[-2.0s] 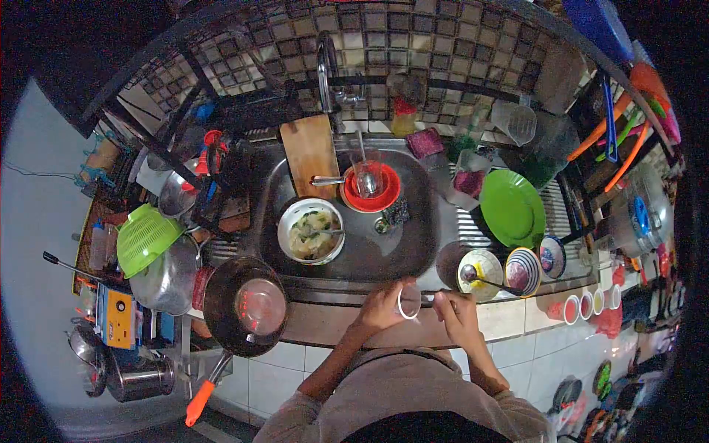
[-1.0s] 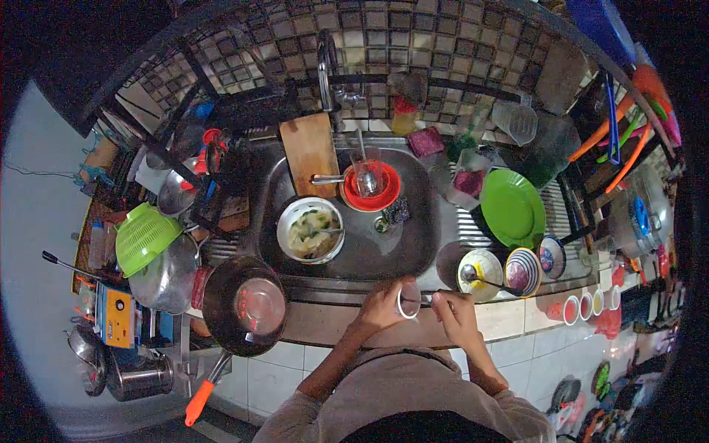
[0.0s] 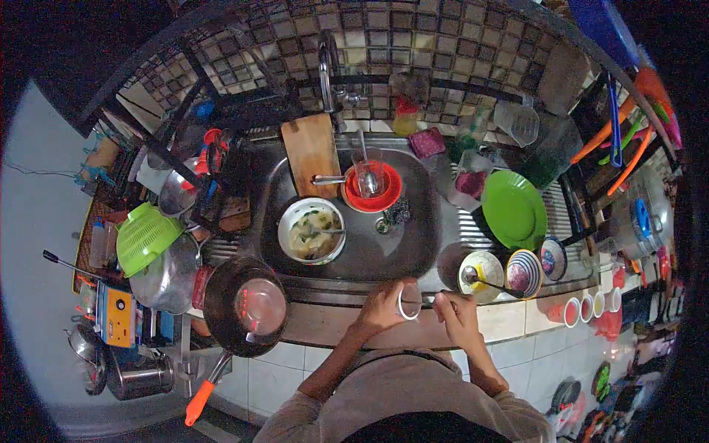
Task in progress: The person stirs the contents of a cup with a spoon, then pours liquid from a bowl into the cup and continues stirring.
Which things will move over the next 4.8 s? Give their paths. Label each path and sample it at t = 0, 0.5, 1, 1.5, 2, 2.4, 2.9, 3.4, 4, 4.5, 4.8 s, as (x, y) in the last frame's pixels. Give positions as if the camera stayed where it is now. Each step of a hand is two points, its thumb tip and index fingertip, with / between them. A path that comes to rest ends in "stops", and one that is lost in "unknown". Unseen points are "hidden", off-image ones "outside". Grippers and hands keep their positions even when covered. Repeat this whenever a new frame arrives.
white plastic cup: (407, 300) (407, 300) (407, 301) (406, 303) (419, 305) (430, 304) (440, 296) (433, 297) stops
long metal spoon: (425, 303) (426, 304) (425, 304) (425, 306) (440, 310) (457, 308) (466, 302) stops
left hand: (413, 314)/(408, 279) (412, 314)/(409, 279) (413, 316)/(410, 279) (411, 318)/(409, 281) (425, 316)/(424, 284) (435, 318)/(430, 285) (445, 306)/(441, 276) (437, 308)/(431, 277) unknown
right hand: (437, 297)/(436, 310) (436, 298)/(434, 309) (435, 299)/(435, 311) (435, 300)/(434, 310) (452, 307)/(447, 318) (469, 304)/(464, 315) (478, 297)/(472, 308) stops

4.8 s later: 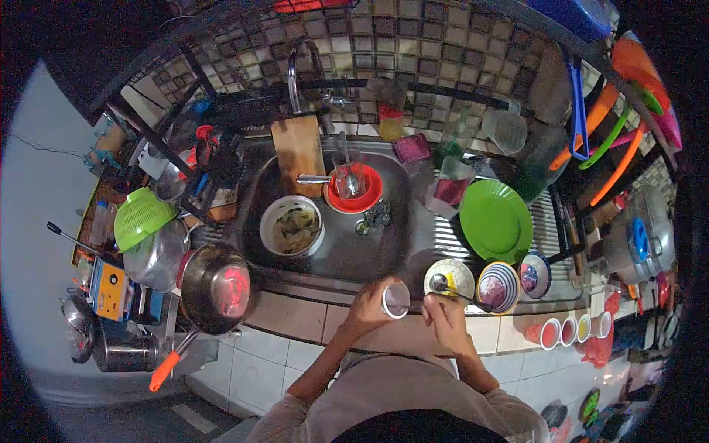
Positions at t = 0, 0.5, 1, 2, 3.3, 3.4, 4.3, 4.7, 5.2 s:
white plastic cup: (394, 299) (395, 299) (391, 303) (363, 330) stops
long metal spoon: (415, 307) (416, 303) (411, 305) (382, 333) (382, 332) (384, 335) (385, 333) stops
left hand: (399, 314)/(392, 278) (400, 313)/(393, 278) (398, 314)/(389, 281) (375, 336)/(354, 312) (374, 334)/(350, 309) stops
right hand: (427, 300)/(425, 316) (427, 300)/(426, 313) (421, 301)/(422, 314) (391, 325)/(402, 336) (393, 331)/(396, 336) (392, 332)/(396, 337) (396, 326)/(400, 336) stops

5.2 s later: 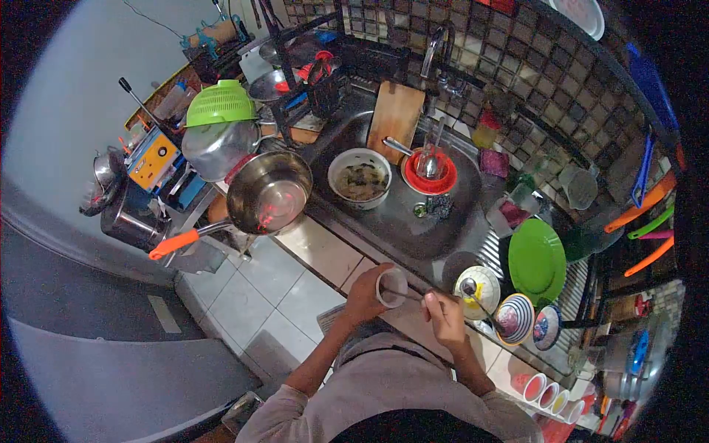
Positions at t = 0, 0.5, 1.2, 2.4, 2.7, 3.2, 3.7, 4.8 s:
white plastic cup: (391, 288) (391, 287) (391, 287) (392, 286) (392, 286) (392, 287) (390, 288) (367, 287)
left hand: (398, 300)/(391, 265) (398, 301)/(391, 266) (399, 299)/(392, 265) (400, 299)/(392, 264) (398, 299)/(392, 265) (398, 300)/(392, 265) (397, 300)/(391, 266) (387, 294)/(357, 263)
right hand: (426, 298)/(423, 309) (427, 296)/(423, 309) (428, 296)/(426, 309) (431, 293)/(426, 305) (430, 293)/(427, 309) (436, 289)/(429, 307) (431, 295)/(428, 310) (423, 336)/(417, 326)

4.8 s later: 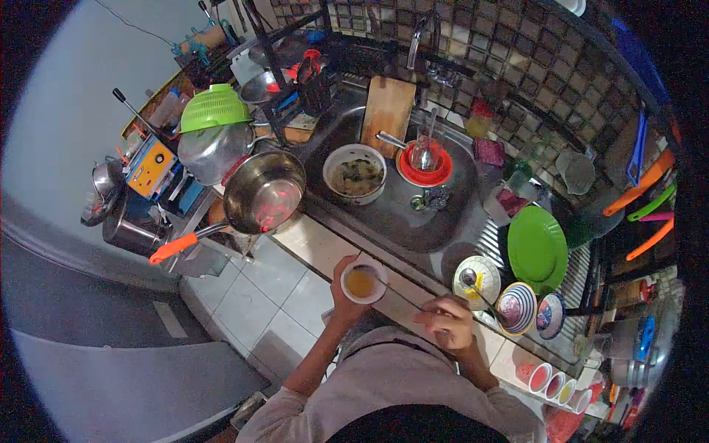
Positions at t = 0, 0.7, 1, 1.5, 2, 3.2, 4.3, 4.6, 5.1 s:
left hand: (384, 287)/(352, 257) (385, 293)/(364, 265) (385, 292)/(365, 265) (384, 291)/(366, 265) (385, 293)/(367, 264) (386, 296)/(366, 265) (385, 298)/(366, 267) (386, 296)/(365, 267) (395, 296)/(360, 268)

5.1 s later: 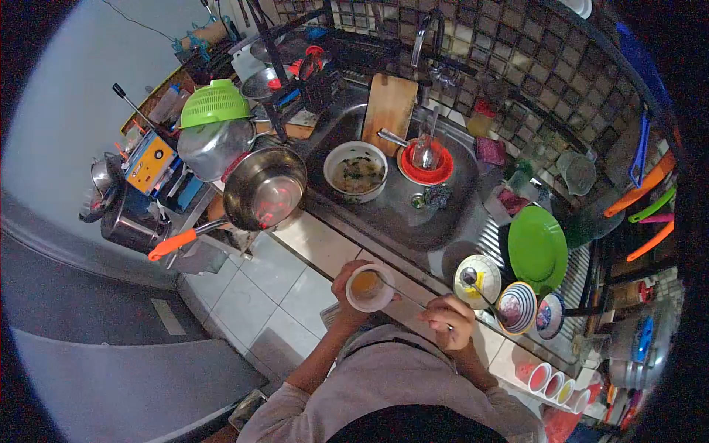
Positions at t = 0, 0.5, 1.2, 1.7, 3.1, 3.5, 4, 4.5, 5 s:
left hand: (396, 295)/(362, 265) (401, 308)/(360, 270) (401, 309)/(362, 269) (400, 306)/(362, 270) (398, 306)/(361, 271) (391, 304)/(365, 264) (397, 306)/(363, 269) (394, 296)/(366, 267) (390, 296)/(374, 268)

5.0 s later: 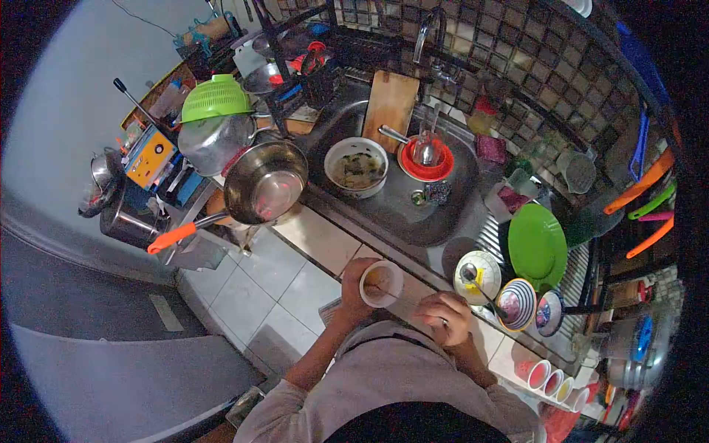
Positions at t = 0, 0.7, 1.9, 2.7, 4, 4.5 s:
long metal spoon: (407, 303) (411, 296) (414, 302) (412, 302) (405, 299) (419, 286)
left hand: (391, 291)/(374, 262) (389, 285)/(387, 259) (383, 278)/(368, 261) (387, 275)/(370, 261) (384, 271)/(364, 253) (383, 268)/(376, 254)
right hand: (416, 319)/(416, 312) (418, 309)/(420, 303) (421, 325)/(420, 313) (420, 324)/(419, 313) (419, 318)/(414, 309) (435, 304)/(432, 298)

